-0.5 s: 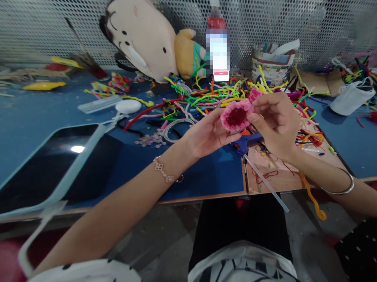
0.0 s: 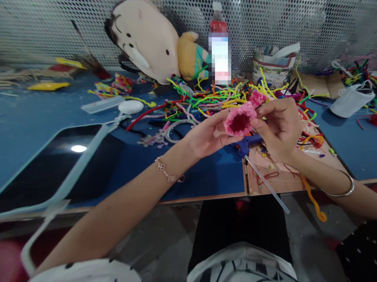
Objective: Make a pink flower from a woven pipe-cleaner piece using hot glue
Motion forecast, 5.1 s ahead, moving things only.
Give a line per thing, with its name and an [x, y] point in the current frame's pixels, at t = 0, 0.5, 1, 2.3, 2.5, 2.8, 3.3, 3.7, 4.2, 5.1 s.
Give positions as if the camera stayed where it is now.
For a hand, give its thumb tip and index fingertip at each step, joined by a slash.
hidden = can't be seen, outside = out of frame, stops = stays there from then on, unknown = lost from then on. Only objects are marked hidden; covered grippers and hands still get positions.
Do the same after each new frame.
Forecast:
left hand: [235, 111]/[239, 115] [237, 121]/[234, 111] [241, 122]/[237, 124] [237, 121]/[236, 125] [236, 122]/[237, 126] stops
right hand: [252, 123]/[253, 117] [243, 119]/[241, 108] [244, 123]/[242, 122] [245, 123]/[237, 122] [244, 123]/[235, 121] [241, 122]/[233, 123] [240, 122]/[235, 121] [242, 119]/[234, 119] [240, 122]/[236, 116] [242, 119]/[238, 121]

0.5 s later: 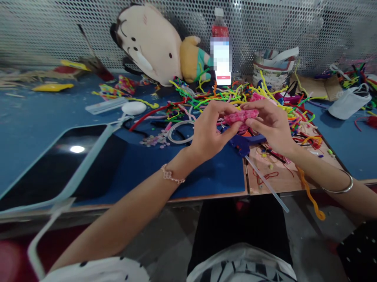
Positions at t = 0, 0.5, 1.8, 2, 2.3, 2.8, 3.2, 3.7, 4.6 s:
left hand: [238, 122]/[236, 112] [242, 123]/[239, 125] stops
right hand: [244, 120]/[242, 110] [245, 124]/[243, 122] [246, 124]/[238, 123] [244, 124]/[236, 122] [242, 123]/[234, 124] [241, 123]/[235, 122] [243, 120]/[234, 120] [241, 123]/[237, 118] [242, 120]/[239, 122]

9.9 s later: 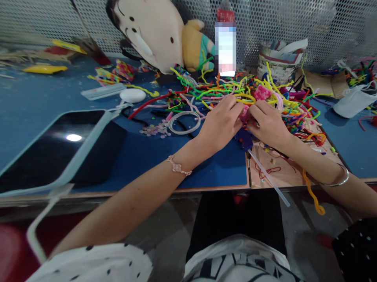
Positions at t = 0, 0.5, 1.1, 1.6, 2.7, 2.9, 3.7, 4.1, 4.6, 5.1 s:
right hand: [252, 120]/[244, 119] [252, 119]/[244, 119] [252, 118]/[244, 118] [251, 118]/[243, 119] [251, 118]/[243, 118] [247, 119]/[242, 117] [244, 117]/[242, 117] [245, 116]/[242, 117] [245, 114]/[242, 118] [255, 107]/[246, 109]

